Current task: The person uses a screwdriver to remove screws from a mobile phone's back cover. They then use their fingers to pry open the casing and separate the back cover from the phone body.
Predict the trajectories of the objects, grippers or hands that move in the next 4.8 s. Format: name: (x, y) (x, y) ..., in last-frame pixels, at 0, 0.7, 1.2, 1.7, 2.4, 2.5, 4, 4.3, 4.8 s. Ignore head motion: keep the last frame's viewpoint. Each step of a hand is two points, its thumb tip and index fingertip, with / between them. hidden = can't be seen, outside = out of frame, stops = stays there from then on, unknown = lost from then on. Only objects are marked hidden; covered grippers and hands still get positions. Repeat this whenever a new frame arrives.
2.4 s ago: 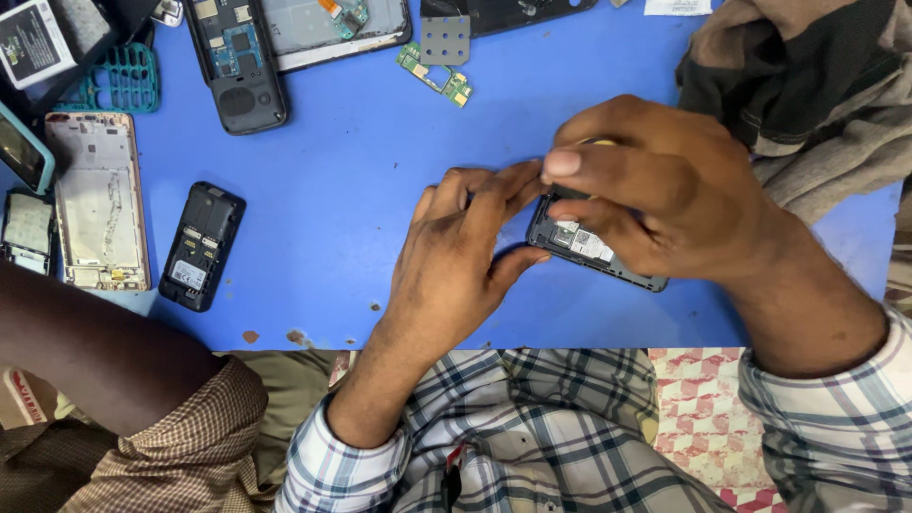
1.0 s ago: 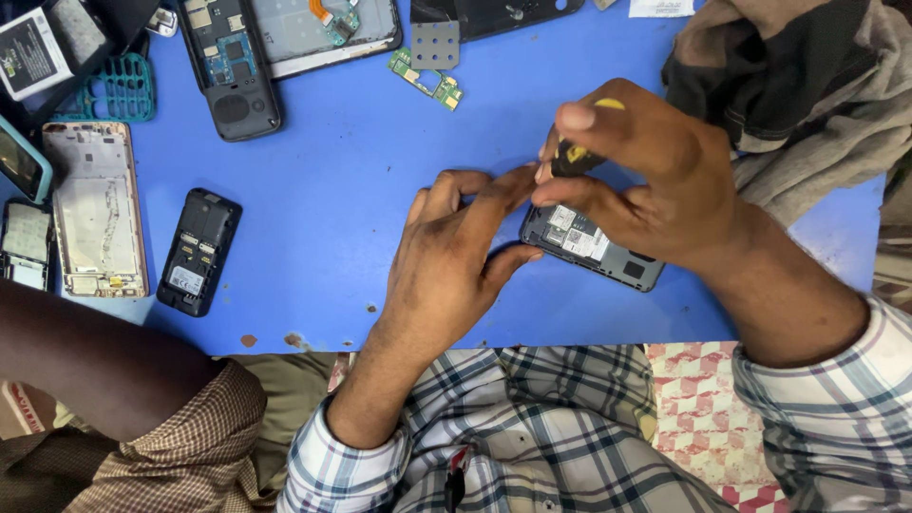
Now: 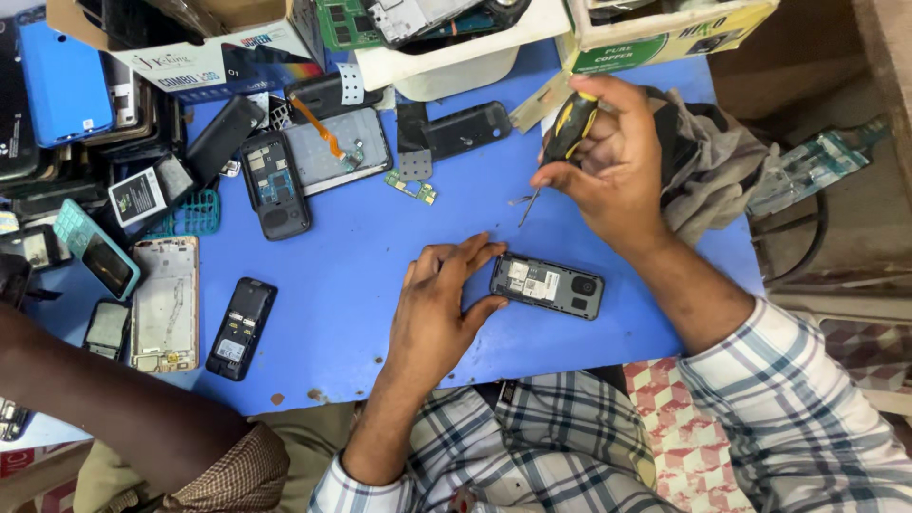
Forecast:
black and yellow screwdriver: (560, 148) (555, 151) (562, 153) (560, 144) (573, 139) (565, 135) (546, 183) (546, 181) (555, 165)
dark gray phone with exposed back and white label: (547, 285) (553, 292) (553, 289) (529, 290) (527, 285) (527, 284) (533, 273) stops
left hand: (506, 305)/(489, 238) (511, 322)/(484, 237) (507, 323)/(488, 247) (488, 324)/(468, 250) (489, 319)/(469, 245) (487, 320)/(469, 245) (477, 294)/(450, 238) (464, 283)/(446, 239) (461, 282)/(442, 238)
right hand: (535, 174)/(580, 91) (543, 167)/(573, 81) (553, 166)/(572, 83) (552, 156)/(582, 73) (555, 150)/(587, 67) (547, 149)/(584, 62) (522, 207)/(577, 158) (538, 197)/(568, 154) (552, 184)/(582, 124)

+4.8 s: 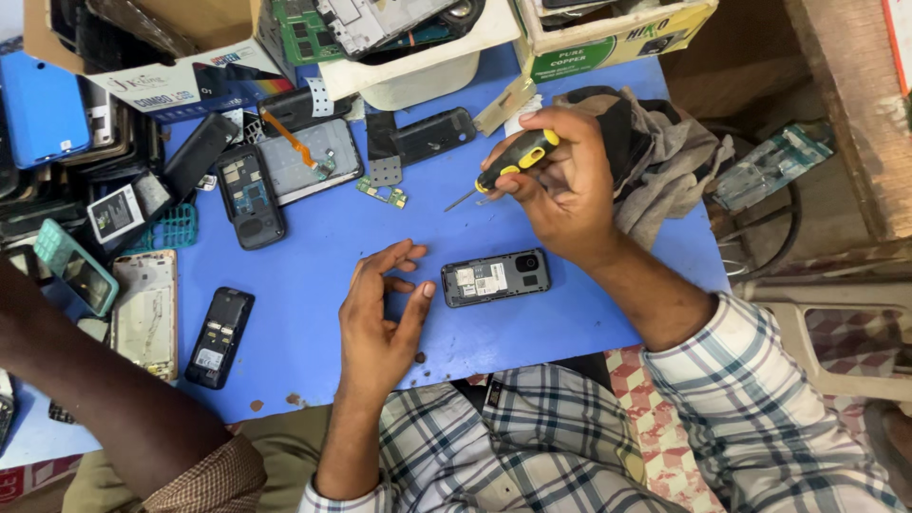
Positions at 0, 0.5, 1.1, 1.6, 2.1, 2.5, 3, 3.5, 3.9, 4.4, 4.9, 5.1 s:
black and yellow screwdriver: (506, 165) (487, 188) (469, 216) (483, 186) (523, 141) (522, 144) (517, 150) (500, 172) stops
left hand: (428, 284)/(408, 241) (429, 285)/(406, 242) (420, 273)/(416, 260) (422, 270)/(417, 256) (438, 279)/(438, 262) (441, 280)/(439, 261) (442, 281)/(444, 261) (447, 288)/(449, 256) (448, 287)/(450, 255) (449, 287)/(449, 260) stops
right hand: (505, 183)/(529, 125) (504, 183)/(515, 139) (487, 225)/(480, 183) (508, 167)/(505, 145) (547, 111)/(557, 93) (544, 112)/(555, 99) (534, 122)/(546, 106) (514, 154)/(530, 132) stops

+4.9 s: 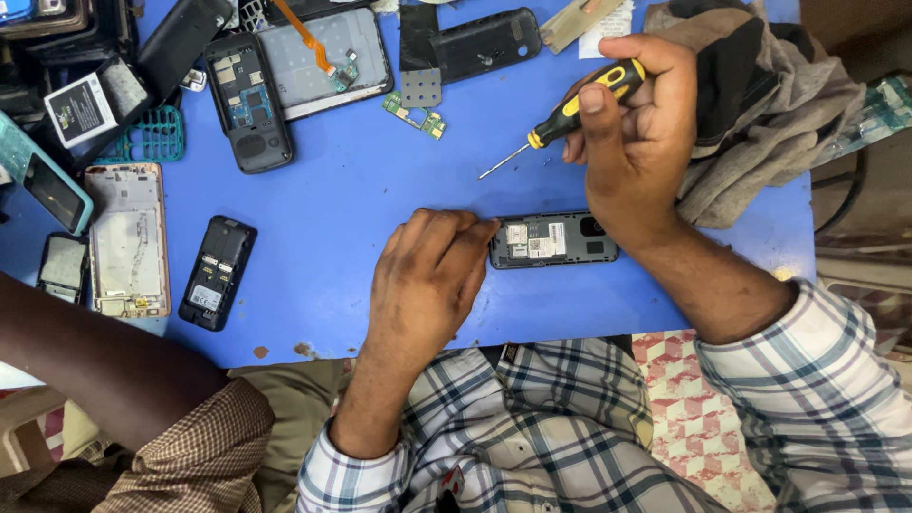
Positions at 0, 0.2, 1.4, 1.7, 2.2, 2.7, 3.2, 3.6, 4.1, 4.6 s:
black and yellow screwdriver: (566, 117) (566, 117) (572, 89) (571, 90) (571, 98) (518, 112) (506, 115) (503, 117) (500, 117) (510, 115)
small thin metal blade: (549, 144) (549, 144) (549, 144) (549, 144) (549, 144) (549, 144) (544, 148) (541, 150) (539, 150) (533, 160)
left hand: (483, 252)/(490, 221) (487, 253)/(490, 225) (461, 236)/(453, 234) (464, 234)/(452, 204) (560, 132)/(553, 85) (514, 130)/(499, 122) (521, 133)/(490, 105) (511, 121)/(479, 105) (494, 100)/(467, 91) (516, 119)/(496, 109)
right hand: (590, 93)/(613, 66) (590, 93)/(614, 63) (600, 79)/(627, 39) (610, 73)/(627, 45) (593, 86)/(605, 63) (553, 138)/(553, 129) (551, 159)/(552, 156) (545, 159)/(561, 150) (551, 151)/(568, 146) (544, 166)/(563, 158)

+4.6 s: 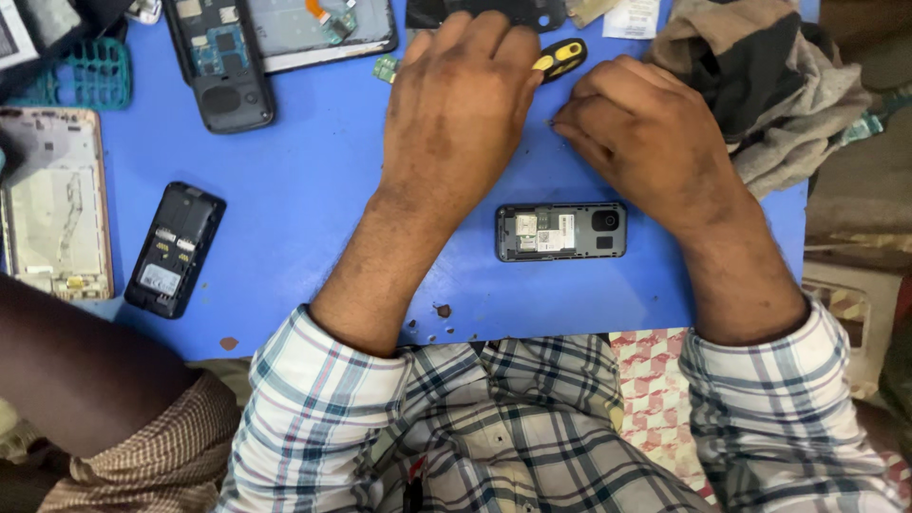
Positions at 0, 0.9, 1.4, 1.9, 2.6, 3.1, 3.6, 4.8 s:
black and yellow screwdriver: (533, 73) (538, 69) (525, 62) (531, 64) (534, 54) (539, 61) (520, 76) (528, 93)
small thin metal blade: (556, 123) (606, 128) (606, 128) (611, 153) (653, 232) (657, 268) (660, 306) hidden
left hand: (538, 79)/(520, 64) (551, 118)/(540, 126) (574, 142)/(569, 139) (555, 111)/(577, 96) (565, 85)/(581, 50) (564, 74)/(567, 58) (548, 58)/(537, 41) (590, 324)/(589, 298)
right hand: (557, 136)/(579, 128) (605, 90)/(613, 89) (693, 133)/(678, 110) (664, 214)/(627, 167) (681, 289)/(650, 243) (604, 341)/(653, 271) (668, 326)/(678, 322) (635, 175)/(620, 182)

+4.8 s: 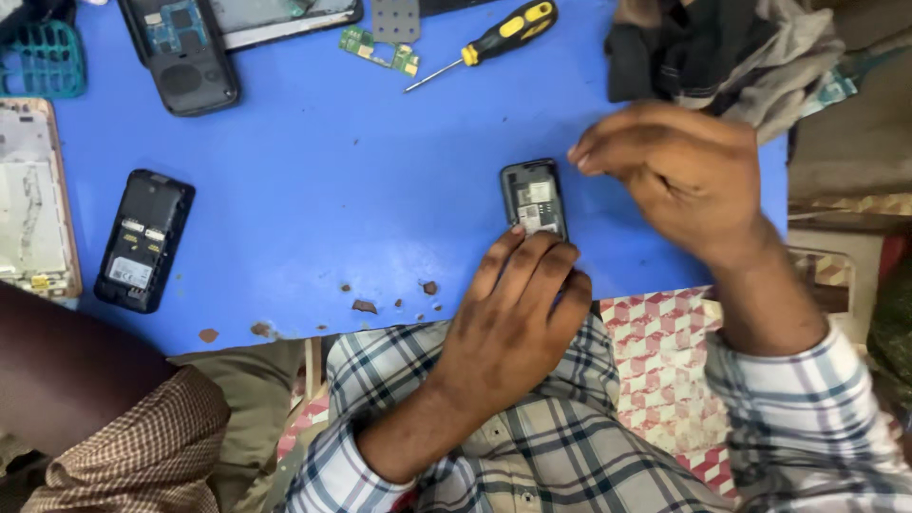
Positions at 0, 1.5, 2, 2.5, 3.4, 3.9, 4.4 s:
dark gray phone with exposed back and white label: (537, 222) (564, 223) (561, 224) stops
left hand: (573, 304)/(572, 278) (558, 286)/(539, 219) (555, 284)/(536, 221) (550, 280)/(533, 219) (543, 273)/(534, 212) stops
right hand: (617, 148)/(602, 158) (637, 179)/(641, 179) (634, 184)/(632, 182) (639, 187)/(634, 187) (632, 195)/(625, 192) (639, 187)/(632, 188) (628, 188)/(626, 189)

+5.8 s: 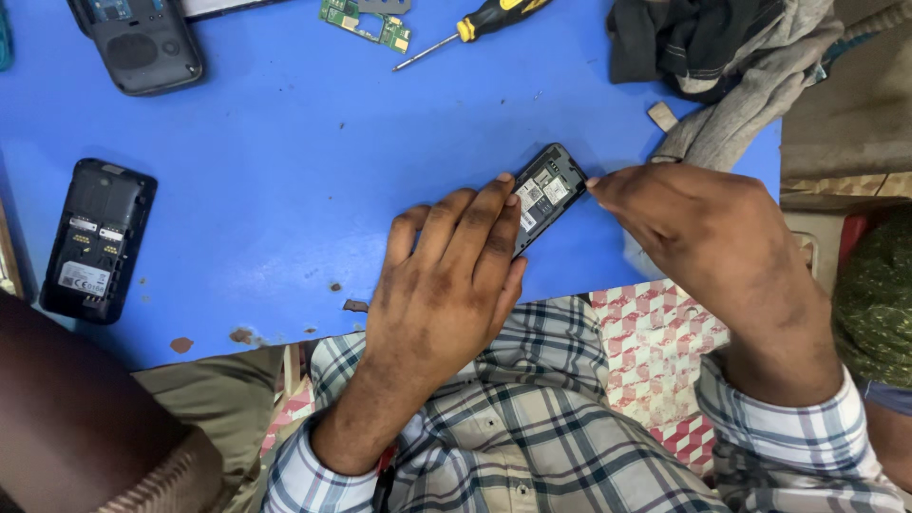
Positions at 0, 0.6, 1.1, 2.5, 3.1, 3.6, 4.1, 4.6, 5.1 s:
right hand: (602, 209)/(603, 191) (624, 215)/(605, 186) (606, 170)/(604, 182) (623, 184)/(613, 179) (626, 185)/(614, 180) (617, 196)/(603, 181) (612, 194)/(604, 188) (611, 193)/(606, 197) (619, 186)/(608, 183)

